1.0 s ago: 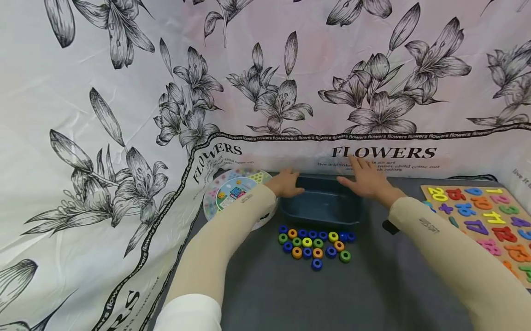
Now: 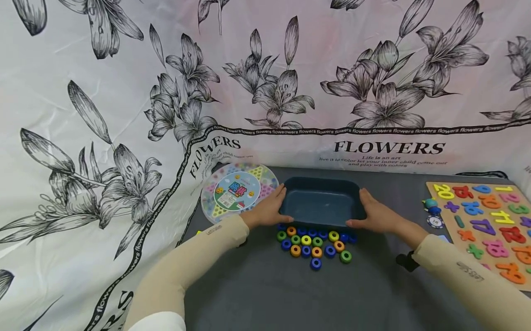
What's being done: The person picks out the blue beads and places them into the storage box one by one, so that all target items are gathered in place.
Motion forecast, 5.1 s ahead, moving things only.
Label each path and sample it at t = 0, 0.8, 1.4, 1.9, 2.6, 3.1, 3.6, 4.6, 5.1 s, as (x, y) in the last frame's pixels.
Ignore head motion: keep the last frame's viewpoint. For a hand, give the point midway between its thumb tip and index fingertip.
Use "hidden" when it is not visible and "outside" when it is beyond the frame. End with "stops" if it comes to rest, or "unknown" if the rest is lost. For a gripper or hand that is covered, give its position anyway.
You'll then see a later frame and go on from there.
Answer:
blue bead: (282, 227) hidden hidden hidden hidden (281, 233) (305, 186) (299, 196) (296, 201)
right hand: (354, 205) (286, 229) (283, 235) (276, 241) (285, 248) (280, 232) (301, 188) (294, 188) (287, 255)

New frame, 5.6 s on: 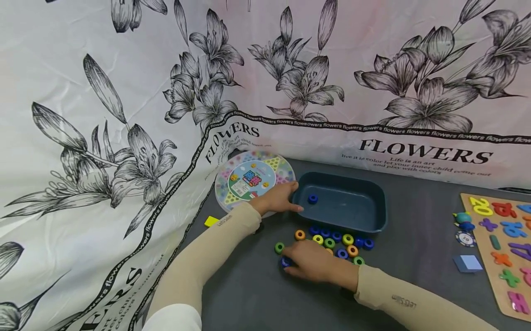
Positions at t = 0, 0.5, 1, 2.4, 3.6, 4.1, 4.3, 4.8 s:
blue bead: (285, 262) (332, 184) (334, 182) (321, 199) stops
blue bead: (317, 251) (317, 251) (317, 251) hidden (354, 174) (346, 180) (342, 181) (334, 220)
right hand: (288, 261) (329, 186) (333, 184) (313, 259) (352, 176) (345, 180) (342, 181) (323, 234)

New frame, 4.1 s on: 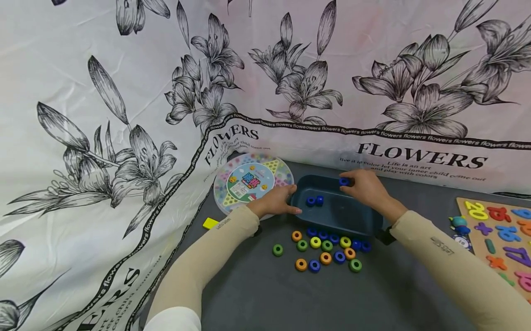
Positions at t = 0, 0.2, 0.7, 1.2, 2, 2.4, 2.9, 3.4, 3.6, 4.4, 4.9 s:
blue bead: (344, 182) (340, 183) (333, 222) stops
blue bead: (314, 266) (314, 266) (314, 266) (314, 268) (323, 210) (343, 190) (343, 191) (342, 202) stops
blue bead: (339, 257) (339, 257) (339, 257) (339, 257) (339, 257) (339, 257) (339, 257) (339, 257) (339, 257) (342, 222) (343, 199)
right hand: (343, 183) (340, 184) (321, 236) (314, 273) (319, 213) (339, 192) (338, 192) (335, 199) (326, 227) (330, 257) (342, 200)

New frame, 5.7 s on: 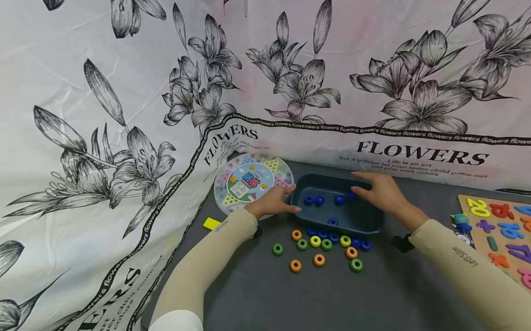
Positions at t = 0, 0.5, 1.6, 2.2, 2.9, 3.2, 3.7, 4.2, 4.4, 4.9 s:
blue bead: (334, 237) hidden hidden (351, 185) (360, 187) (357, 189) (355, 193) (349, 209) stops
right hand: (353, 182) (329, 240) (325, 224) (349, 184) (357, 185) (355, 188) (354, 191) (326, 228) (320, 239) (314, 240)

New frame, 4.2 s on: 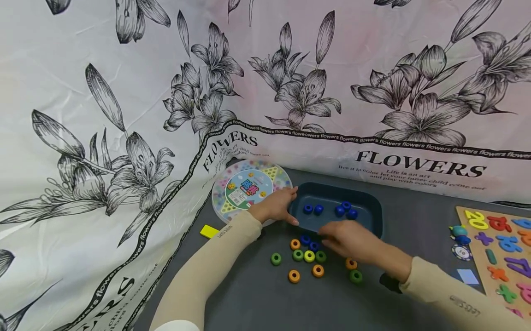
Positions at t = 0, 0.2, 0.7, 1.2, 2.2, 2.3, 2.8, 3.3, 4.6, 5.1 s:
blue bead: (314, 246) (314, 246) (312, 244) (309, 242) (347, 201) (347, 201) (343, 200) (300, 221) stops
blue bead: (304, 241) (304, 241) (304, 241) (304, 241) (304, 241) (304, 241) (304, 241) (304, 241) hidden (332, 203)
right hand: (326, 237) (319, 248) (313, 248) (308, 242) (343, 202) (343, 201) (339, 201) (333, 199) (298, 244) (329, 203)

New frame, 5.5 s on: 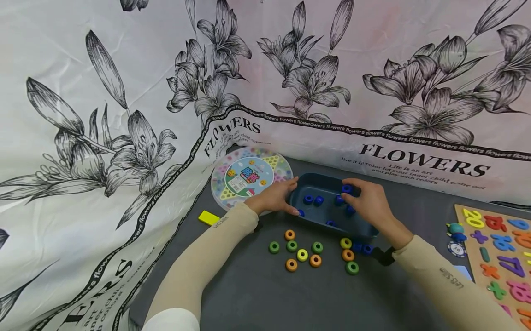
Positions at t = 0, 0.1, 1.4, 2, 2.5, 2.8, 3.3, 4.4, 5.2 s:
blue bead: (347, 188) (347, 187) (364, 211) stops
blue bead: (357, 246) (357, 246) hidden hidden (352, 243) (354, 222) (361, 193) (350, 179) (311, 216)
right hand: (344, 187) (345, 186) (355, 237) (355, 251) (347, 244) (350, 225) (358, 195) (347, 180) (368, 251)

